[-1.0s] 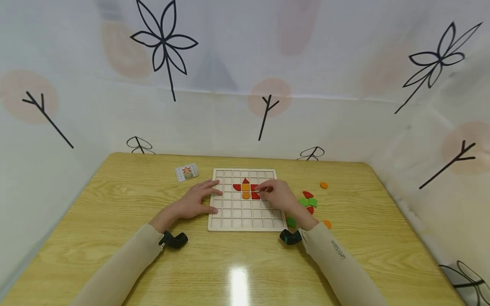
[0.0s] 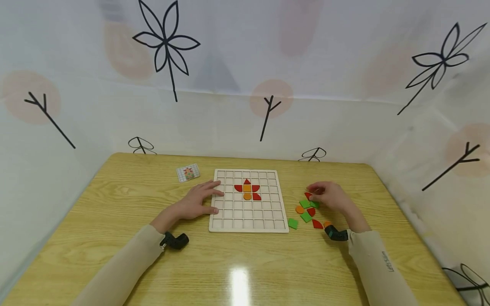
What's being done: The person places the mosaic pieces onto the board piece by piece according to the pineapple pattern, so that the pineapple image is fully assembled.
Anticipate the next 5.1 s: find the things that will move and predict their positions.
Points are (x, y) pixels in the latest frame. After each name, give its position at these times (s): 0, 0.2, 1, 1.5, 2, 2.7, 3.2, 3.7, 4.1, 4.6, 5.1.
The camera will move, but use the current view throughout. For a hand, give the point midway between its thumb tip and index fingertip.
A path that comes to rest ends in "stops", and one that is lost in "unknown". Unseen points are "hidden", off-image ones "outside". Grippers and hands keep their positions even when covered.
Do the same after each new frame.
red quarter-circle tile: (309, 196) (308, 195) (310, 194) (298, 186) (262, 187) (239, 195) stops
right hand: (319, 194) (318, 195) (319, 194) (309, 187) (272, 186) (248, 194) (246, 196) (272, 184) (315, 187) (323, 203) (324, 202)

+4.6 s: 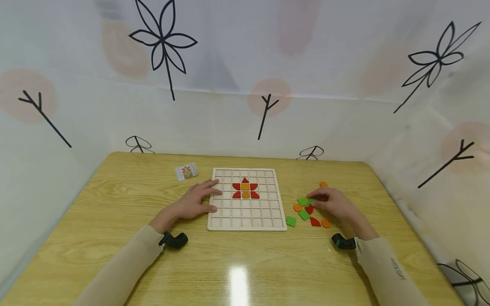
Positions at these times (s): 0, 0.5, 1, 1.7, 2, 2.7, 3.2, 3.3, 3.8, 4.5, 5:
green square tile: (312, 201) (313, 200) (308, 195) (262, 198) (250, 200) (246, 203) stops
right hand: (320, 201) (321, 200) (320, 193) (273, 197) (261, 200) (256, 202) (258, 201) (262, 199) (306, 183) (333, 183) (334, 184)

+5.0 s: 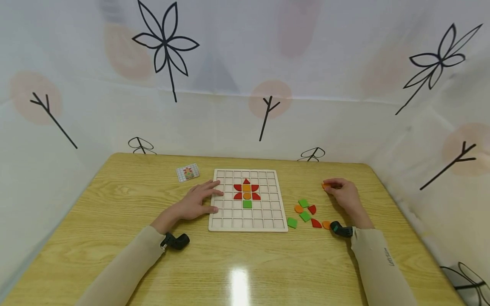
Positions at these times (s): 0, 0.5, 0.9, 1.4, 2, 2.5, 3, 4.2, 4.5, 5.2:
orange round tile: (325, 186) (326, 186) (311, 185) (285, 193) (265, 202) (264, 202) (260, 203) stops
right hand: (336, 186) (334, 185) (319, 183) (294, 192) (274, 202) (273, 200) (270, 202) unknown

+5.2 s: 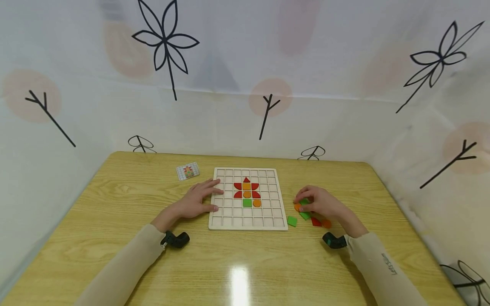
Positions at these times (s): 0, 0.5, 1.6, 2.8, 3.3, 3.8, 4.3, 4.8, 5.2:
orange round tile: (298, 207) (297, 205) (251, 198) (238, 203) stops
right hand: (307, 207) (306, 206) (263, 199) (248, 201) (277, 196) (326, 202) (334, 221) (335, 223) (334, 219)

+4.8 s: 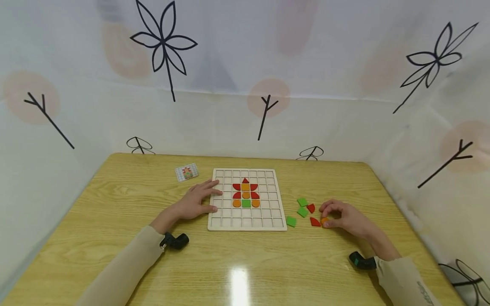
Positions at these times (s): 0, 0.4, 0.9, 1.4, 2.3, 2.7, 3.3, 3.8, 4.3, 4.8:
orange round tile: (325, 222) (324, 220) (294, 207) (260, 207) (247, 212) stops
green square tile: (302, 201) (302, 201) (302, 201) (302, 201) (302, 201) (302, 201) (302, 201) (304, 201) (299, 198) (269, 208)
right hand: (334, 223) (333, 219) (303, 205) (272, 206) (258, 212) (264, 207) (310, 197) (315, 200) (311, 196) (282, 206)

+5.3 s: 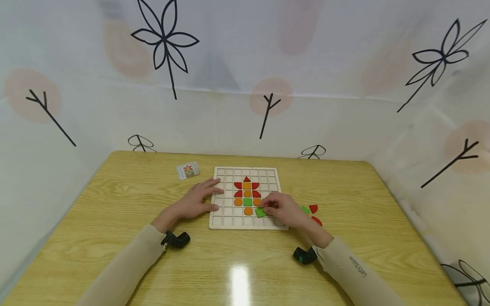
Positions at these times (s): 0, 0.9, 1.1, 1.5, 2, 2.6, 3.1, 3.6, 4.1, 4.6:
green square tile: (305, 210) (305, 210) (305, 210) (305, 210) (305, 210) (304, 211) (302, 213) (278, 207) (249, 210) (239, 210)
right hand: (272, 209) (267, 212) (267, 213) (269, 211) (303, 207) (313, 212) (313, 211) (290, 206) (261, 209) (249, 209)

